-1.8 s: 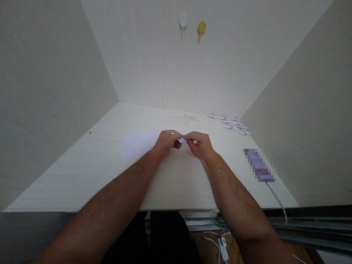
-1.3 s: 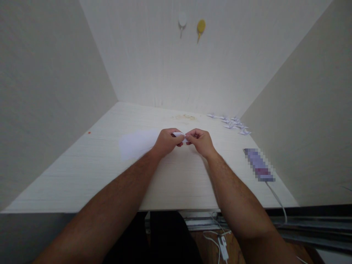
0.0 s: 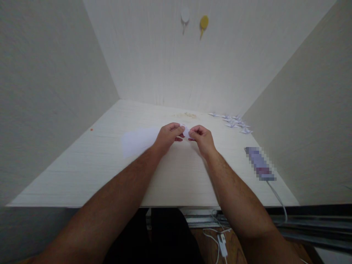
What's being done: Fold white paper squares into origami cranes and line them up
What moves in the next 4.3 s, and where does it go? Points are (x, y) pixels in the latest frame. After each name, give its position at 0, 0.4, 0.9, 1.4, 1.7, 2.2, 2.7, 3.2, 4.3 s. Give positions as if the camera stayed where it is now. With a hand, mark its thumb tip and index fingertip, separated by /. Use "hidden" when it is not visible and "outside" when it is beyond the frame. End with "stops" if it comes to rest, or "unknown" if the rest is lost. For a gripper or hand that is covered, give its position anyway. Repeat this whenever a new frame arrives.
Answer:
left hand: (186, 129)/(185, 130) (184, 133)/(182, 133) (188, 137)/(187, 133) (187, 135)/(185, 133) (188, 135)/(185, 133) (188, 134)/(185, 134) (186, 135)/(184, 137) (185, 133)/(183, 136) (188, 134)/(185, 136)

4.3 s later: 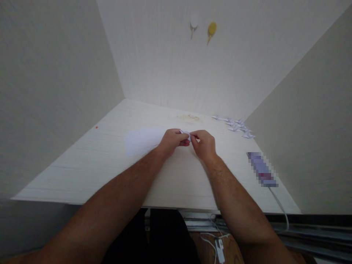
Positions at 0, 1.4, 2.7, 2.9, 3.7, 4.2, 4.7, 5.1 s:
left hand: (191, 136)/(188, 137) (189, 134)/(186, 136) (188, 135)/(185, 138) (189, 137)/(187, 139) (188, 128)/(188, 141) (192, 136)/(188, 137) stops

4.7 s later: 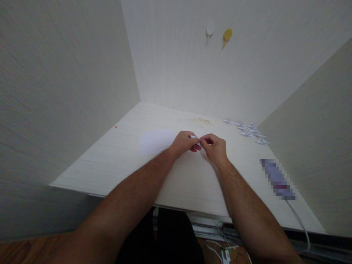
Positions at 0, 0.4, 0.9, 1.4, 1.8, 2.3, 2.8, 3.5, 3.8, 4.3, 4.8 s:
right hand: (202, 139)/(201, 141) (201, 139)/(201, 141) (201, 139)/(201, 141) (201, 141)/(197, 141) (204, 142)/(197, 142) (202, 144)/(193, 139) (201, 138)/(202, 141) stops

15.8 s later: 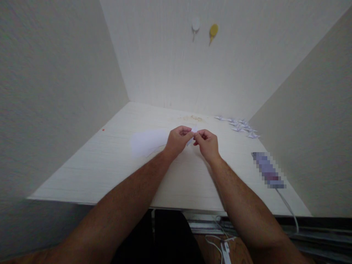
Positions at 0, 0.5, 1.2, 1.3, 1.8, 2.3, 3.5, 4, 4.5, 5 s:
left hand: (194, 134)/(192, 132) (196, 135)/(192, 136) (195, 136)/(193, 136) (195, 136)/(193, 137) (197, 136)/(195, 139) (196, 137)/(195, 140) (191, 133)/(187, 138) (190, 132)/(186, 137) (194, 135)/(190, 139) (192, 136)/(192, 139)
right hand: (194, 133)/(195, 136) (194, 133)/(196, 135) (196, 133)/(198, 133) (195, 135)/(196, 134) (196, 133)/(198, 135) (199, 132)/(200, 133) (191, 136)/(192, 140) (189, 140)/(192, 141) (194, 134)/(195, 135) (195, 134)/(198, 133)

